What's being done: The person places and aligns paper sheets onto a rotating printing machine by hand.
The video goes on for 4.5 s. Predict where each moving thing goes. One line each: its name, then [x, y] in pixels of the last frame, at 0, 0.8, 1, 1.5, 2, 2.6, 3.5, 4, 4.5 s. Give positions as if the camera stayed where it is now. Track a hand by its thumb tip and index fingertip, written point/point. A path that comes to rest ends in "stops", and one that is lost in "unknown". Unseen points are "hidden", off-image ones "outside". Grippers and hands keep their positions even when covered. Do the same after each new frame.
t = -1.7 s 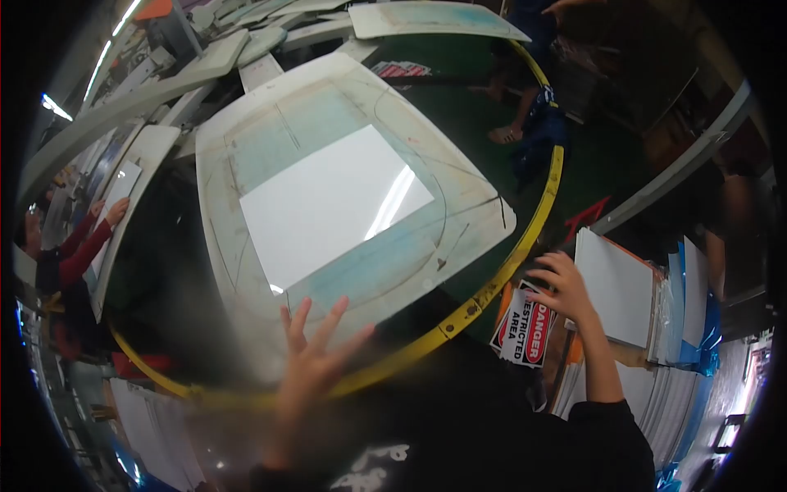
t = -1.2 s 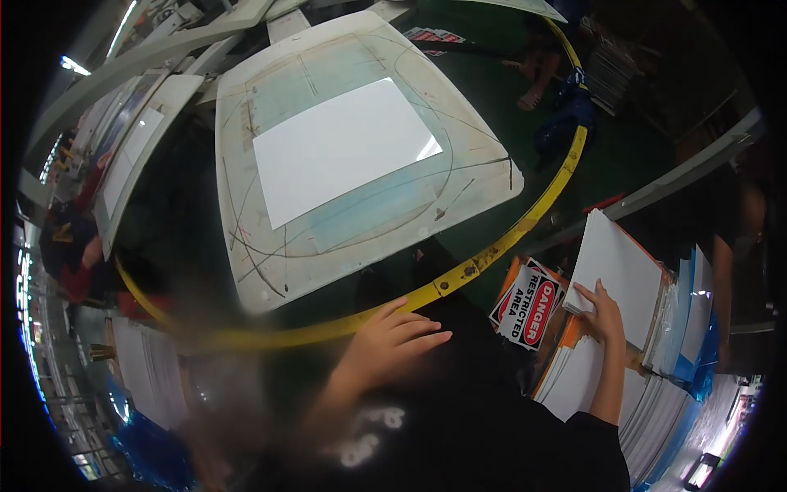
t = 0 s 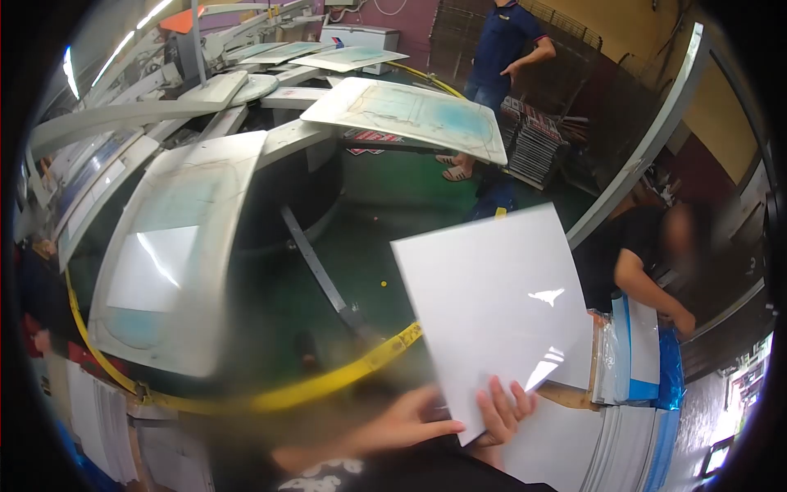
glossy white sheet: [492, 307] [323, 282] [303, 259] [263, 231] [257, 235] [261, 239] [269, 235] [282, 234] [282, 234]
left hand: [462, 424]/[466, 385] [291, 367]/[289, 342] [261, 336]/[252, 310] [222, 279]/[206, 250] [226, 291]/[216, 264] [227, 292]/[213, 273] [227, 294]/[217, 276] [296, 358]/[290, 341] [343, 368]/[345, 358]
right hand: [477, 406]/[481, 393] [443, 311]/[461, 280] [411, 288]/[433, 263] [333, 240]/[364, 215] [328, 240]/[355, 214] [330, 244]/[356, 218] [342, 258]/[345, 237] [490, 379]/[493, 346] [517, 359]/[517, 335]

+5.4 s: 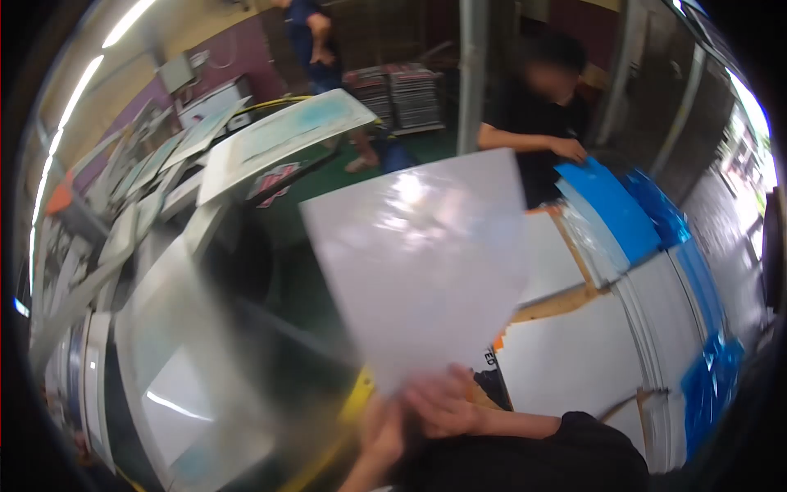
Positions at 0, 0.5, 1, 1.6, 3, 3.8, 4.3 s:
glossy white sheet: [421, 261] [341, 326] [252, 325] [210, 337] [213, 346] [216, 335] [217, 331]
left hand: [383, 401]/[385, 392] [294, 430]/[282, 408] [242, 417]/[225, 399] [220, 401]/[194, 388] [221, 401]/[201, 391] [221, 402]/[200, 390] [277, 433]/[273, 437]
right hand: [411, 418]/[406, 393] [453, 314]/[476, 283] [317, 270]/[323, 257] [250, 306]/[253, 269] [259, 310]/[263, 274] [273, 312]/[264, 291] [242, 147]/[234, 127]

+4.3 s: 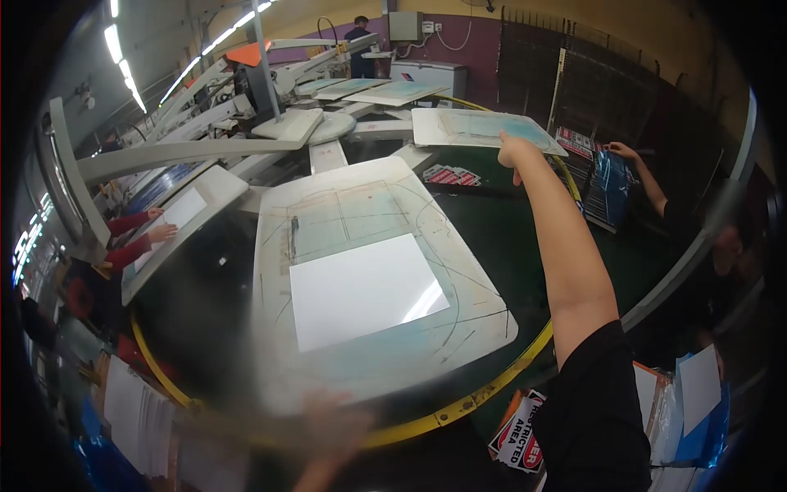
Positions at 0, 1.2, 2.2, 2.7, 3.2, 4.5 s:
glossy white sheet: [643, 394] [643, 394] [654, 405] [596, 391] [327, 289] [345, 295]
left hand: [365, 424]/[361, 425] [407, 442]/[413, 419] [545, 443]/[552, 417] [515, 426]/[524, 401] [262, 366]/[258, 345] [311, 335]/[294, 310]
right hand: [507, 159]/[504, 133] [572, 451]/[576, 407] [619, 433]/[629, 416] [511, 450]/[521, 428] [576, 164]/[557, 145] [417, 295]/[438, 266]

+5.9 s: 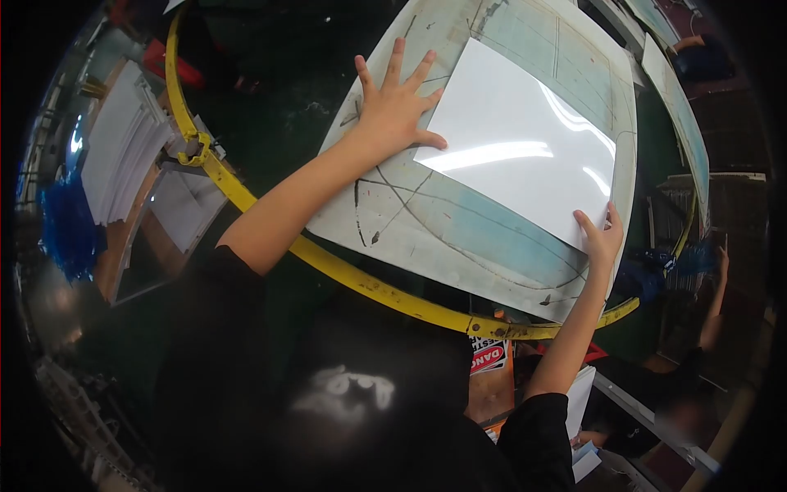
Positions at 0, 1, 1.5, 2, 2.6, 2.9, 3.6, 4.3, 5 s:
glossy white sheet: [526, 139] [528, 145] [564, 173] stops
glossy white sheet: [579, 400] [579, 400] [579, 400] [579, 400] [579, 400] [569, 444] outside [591, 437] [583, 420]
left hand: [443, 147]/[438, 95] [438, 146]/[437, 96] [557, 203]/[568, 196] [533, 477]/[552, 468] outside outside outside/[534, 487] [506, 396]/[517, 375] [514, 409]/[528, 387]
right hand: [576, 213]/[606, 205] [570, 220]/[592, 198] [552, 392]/[576, 384] [524, 424]/[541, 410] [525, 425]/[543, 409] [529, 431]/[543, 423] outside [553, 486]/[572, 471] [552, 445]/[568, 443]

